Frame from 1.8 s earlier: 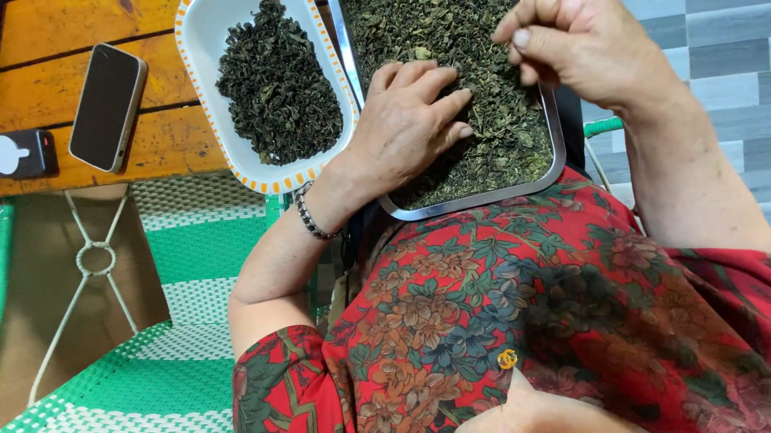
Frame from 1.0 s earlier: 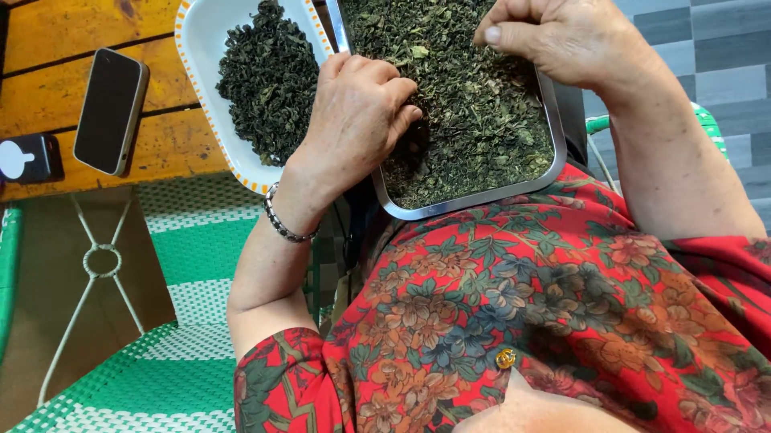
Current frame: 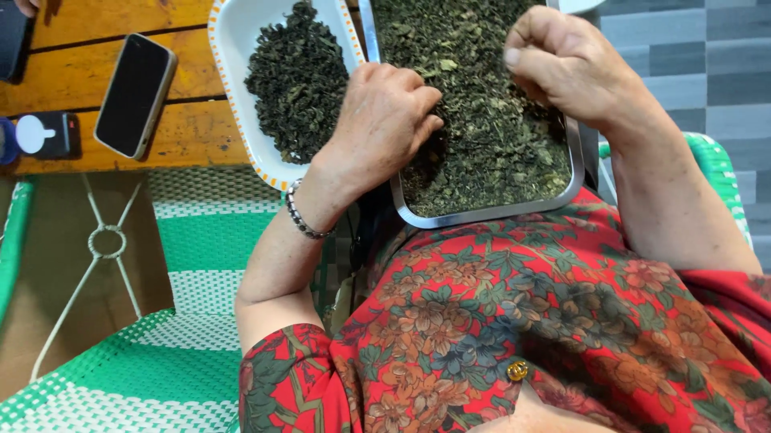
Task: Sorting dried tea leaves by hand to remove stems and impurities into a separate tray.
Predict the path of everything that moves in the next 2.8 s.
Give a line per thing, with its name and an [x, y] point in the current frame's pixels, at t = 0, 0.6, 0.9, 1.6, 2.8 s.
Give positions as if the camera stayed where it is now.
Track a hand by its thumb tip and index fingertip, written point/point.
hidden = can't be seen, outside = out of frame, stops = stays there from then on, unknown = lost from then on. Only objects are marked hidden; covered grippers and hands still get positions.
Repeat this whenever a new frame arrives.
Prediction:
small bunch of dried tea leaves: [520, 82] [538, 91] [538, 87] [522, 83] [531, 90]
left hand: [440, 120]/[425, 113] [561, 226]/[511, 193] [375, 306]/[553, 276] [335, 308]/[469, 238] [467, 206]/[443, 108]
right hand: [511, 58]/[517, 63] [517, 58]/[523, 60] [515, 55]/[522, 57] [514, 69]/[520, 49] [522, 74]/[527, 57]

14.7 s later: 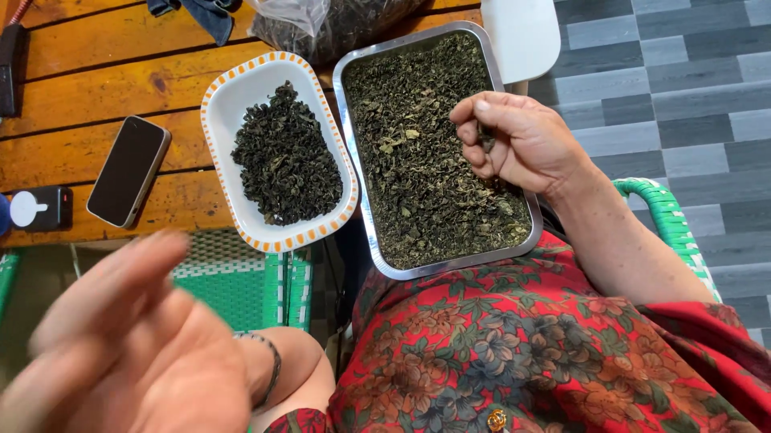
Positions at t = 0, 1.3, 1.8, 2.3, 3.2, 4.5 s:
small bunch of dried tea leaves: [485, 136] [463, 171] hidden hidden hidden hidden
left hand: [263, 413]/[100, 346] [423, 230]/[426, 169] [421, 239]/[426, 189] [420, 240]/[422, 194] [419, 247]/[441, 217] [400, 191]/[397, 166]
right hand: [474, 105]/[458, 118] [479, 176]/[473, 165] [423, 147]/[436, 139] [457, 127]/[453, 123] [440, 151]/[434, 146] [465, 164]/[461, 159]

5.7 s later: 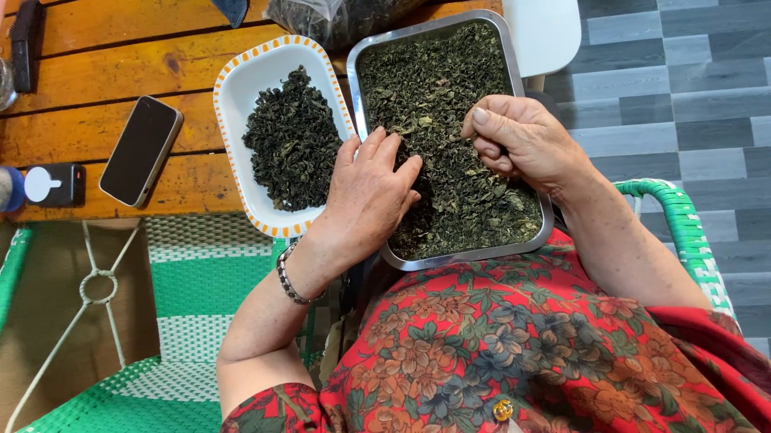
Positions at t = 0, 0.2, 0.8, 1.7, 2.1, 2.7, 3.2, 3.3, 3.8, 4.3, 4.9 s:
small bunch of dried tea leaves: [496, 147] [494, 132] hidden hidden [495, 129] [498, 142] [396, 137] [358, 137] hidden hidden hidden
left hand: [418, 197]/[417, 161] [415, 197]/[413, 162] [410, 196]/[408, 165] [412, 200]/[411, 161] [411, 200]/[409, 160] [406, 198]/[399, 168] [268, 168]/[229, 110] [261, 174]/[221, 118] [240, 151]/[239, 143] [320, 162]/[326, 143] [309, 144]/[313, 142]
right hand: [472, 109]/[467, 129] [483, 108]/[477, 115] [440, 144]/[436, 140] [468, 142]/[460, 135] [471, 135]/[467, 127] [478, 118]/[481, 120] [376, 124]/[379, 128] [336, 125]/[341, 129] [285, 111]/[289, 117] [464, 107]/[461, 100] [467, 122]/[467, 113]

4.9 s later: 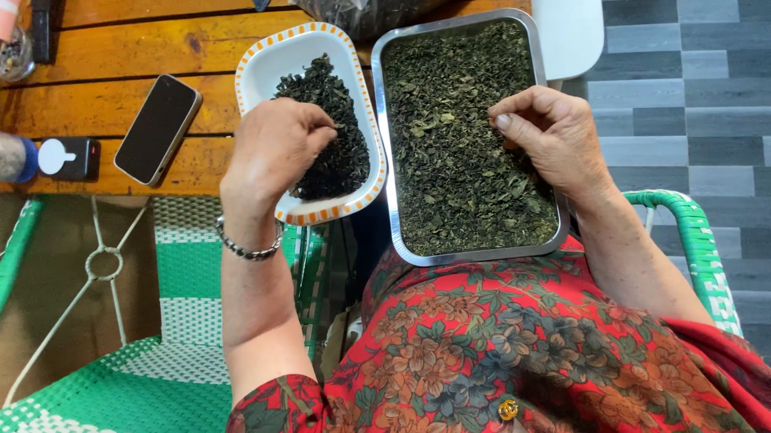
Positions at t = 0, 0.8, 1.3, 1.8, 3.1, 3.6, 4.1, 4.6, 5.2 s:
left hand: [331, 132]/[334, 130] [413, 163]/[409, 165] [424, 167]/[417, 174] [435, 191]/[442, 186] [428, 189]/[410, 182] [427, 190]/[411, 181] [426, 187]/[410, 180] [443, 148]/[447, 116] [398, 156]/[377, 160]
right hand: [492, 120]/[494, 111] [513, 178]/[507, 175] [512, 138]/[486, 118] [512, 154]/[474, 147] [470, 115]/[484, 98] [477, 124]/[472, 111] [487, 118]/[481, 111] [480, 129]/[463, 129] [487, 130]/[487, 111]

